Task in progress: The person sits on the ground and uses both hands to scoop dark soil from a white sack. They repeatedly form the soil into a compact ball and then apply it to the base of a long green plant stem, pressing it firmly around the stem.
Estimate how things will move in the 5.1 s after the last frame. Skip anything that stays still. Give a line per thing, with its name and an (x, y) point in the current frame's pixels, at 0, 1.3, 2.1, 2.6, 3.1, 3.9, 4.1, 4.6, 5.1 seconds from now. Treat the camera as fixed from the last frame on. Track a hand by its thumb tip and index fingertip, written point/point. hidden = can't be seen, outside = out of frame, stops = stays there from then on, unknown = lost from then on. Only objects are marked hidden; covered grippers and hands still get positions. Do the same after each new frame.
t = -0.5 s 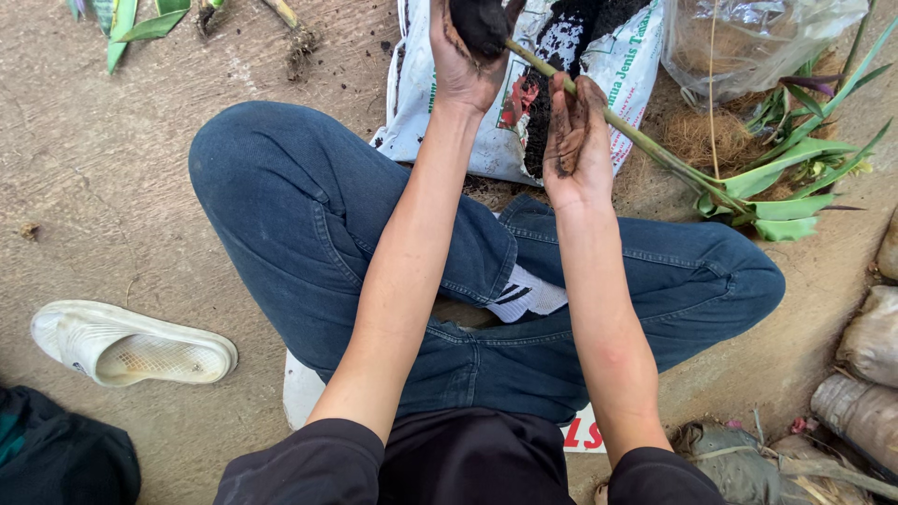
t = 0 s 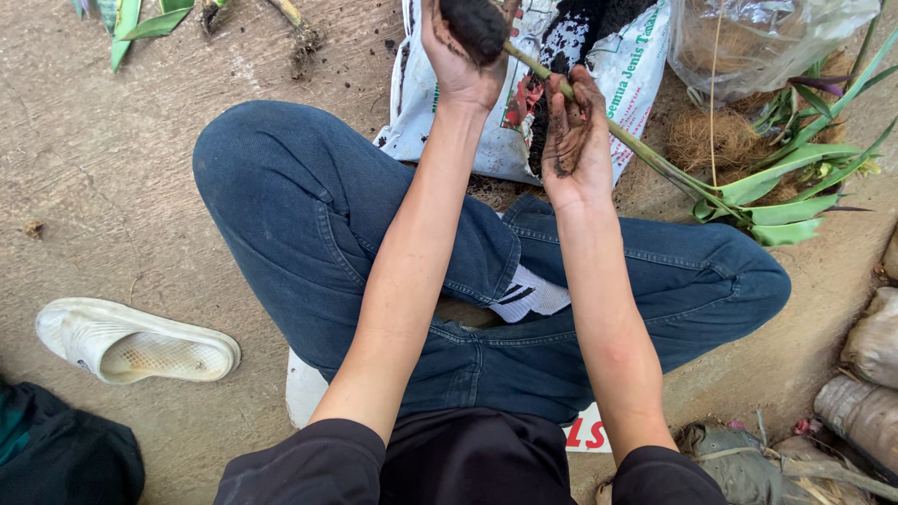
long green plant stem with leaves: (671, 170) (682, 180) (653, 166) (656, 164) (654, 167) (653, 180) (661, 196) (654, 200) (650, 203)
dark soil ball: (474, 27) (474, 23) (479, 28) (478, 22) (476, 29) (470, 27) (455, 36) (440, 24) (442, 18)
left hand: outside/(467, 1) outside/(468, 17) outside/(453, 25) outside/(473, 11) outside/(467, 4) outside outside/(438, 4) outside outside
right hand: (591, 86)/(578, 76) (572, 101)/(564, 88) (583, 97)/(574, 80) (572, 90)/(563, 75) (562, 99)/(554, 82) (559, 115)/(564, 93) (553, 124)/(557, 101) (543, 127)/(549, 102) (534, 125)/(542, 102)

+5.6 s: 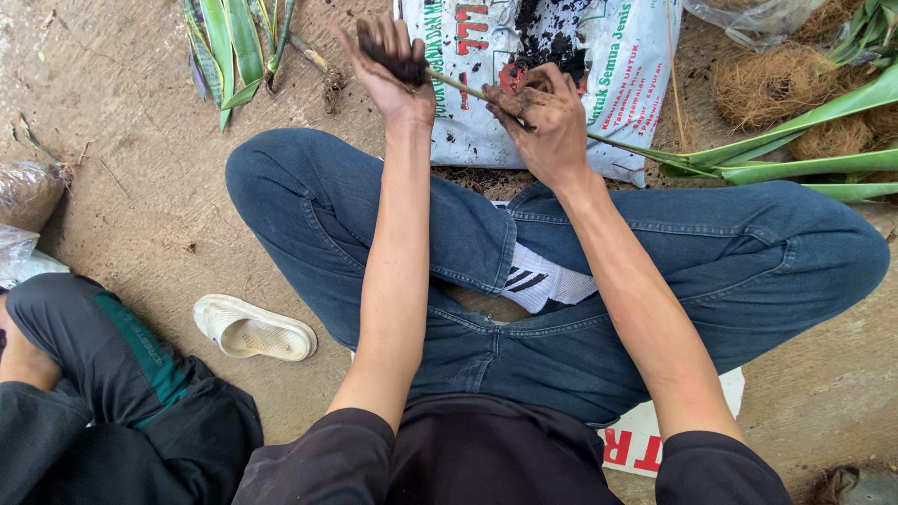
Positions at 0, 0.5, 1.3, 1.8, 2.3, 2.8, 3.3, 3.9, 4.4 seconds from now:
long green plant stem with leaves: (654, 154) (649, 156) (641, 160) (645, 163) (642, 171) (634, 169) (644, 175) (634, 167) (625, 176)
dark soil ball: (394, 60) (397, 67) (391, 60) (396, 73) (397, 74) (396, 66) (410, 78) (401, 74) (381, 64)
left hand: (331, 27)/(376, 54) (337, 15)/(373, 53) (366, 16)/(396, 49) (334, 22)/(372, 62) (329, 15)/(359, 59) (363, 27)/(391, 51) (342, 26)/(377, 63) (337, 35)/(375, 54) (338, 45)/(381, 55)
right hand: (492, 109)/(490, 90) (498, 110)/(494, 92) (484, 114)/(481, 96) (490, 119)/(497, 114) (494, 121)/(495, 113) (484, 117)/(485, 103) (500, 120)/(499, 107) (495, 118)/(488, 101) (473, 124)/(472, 106)

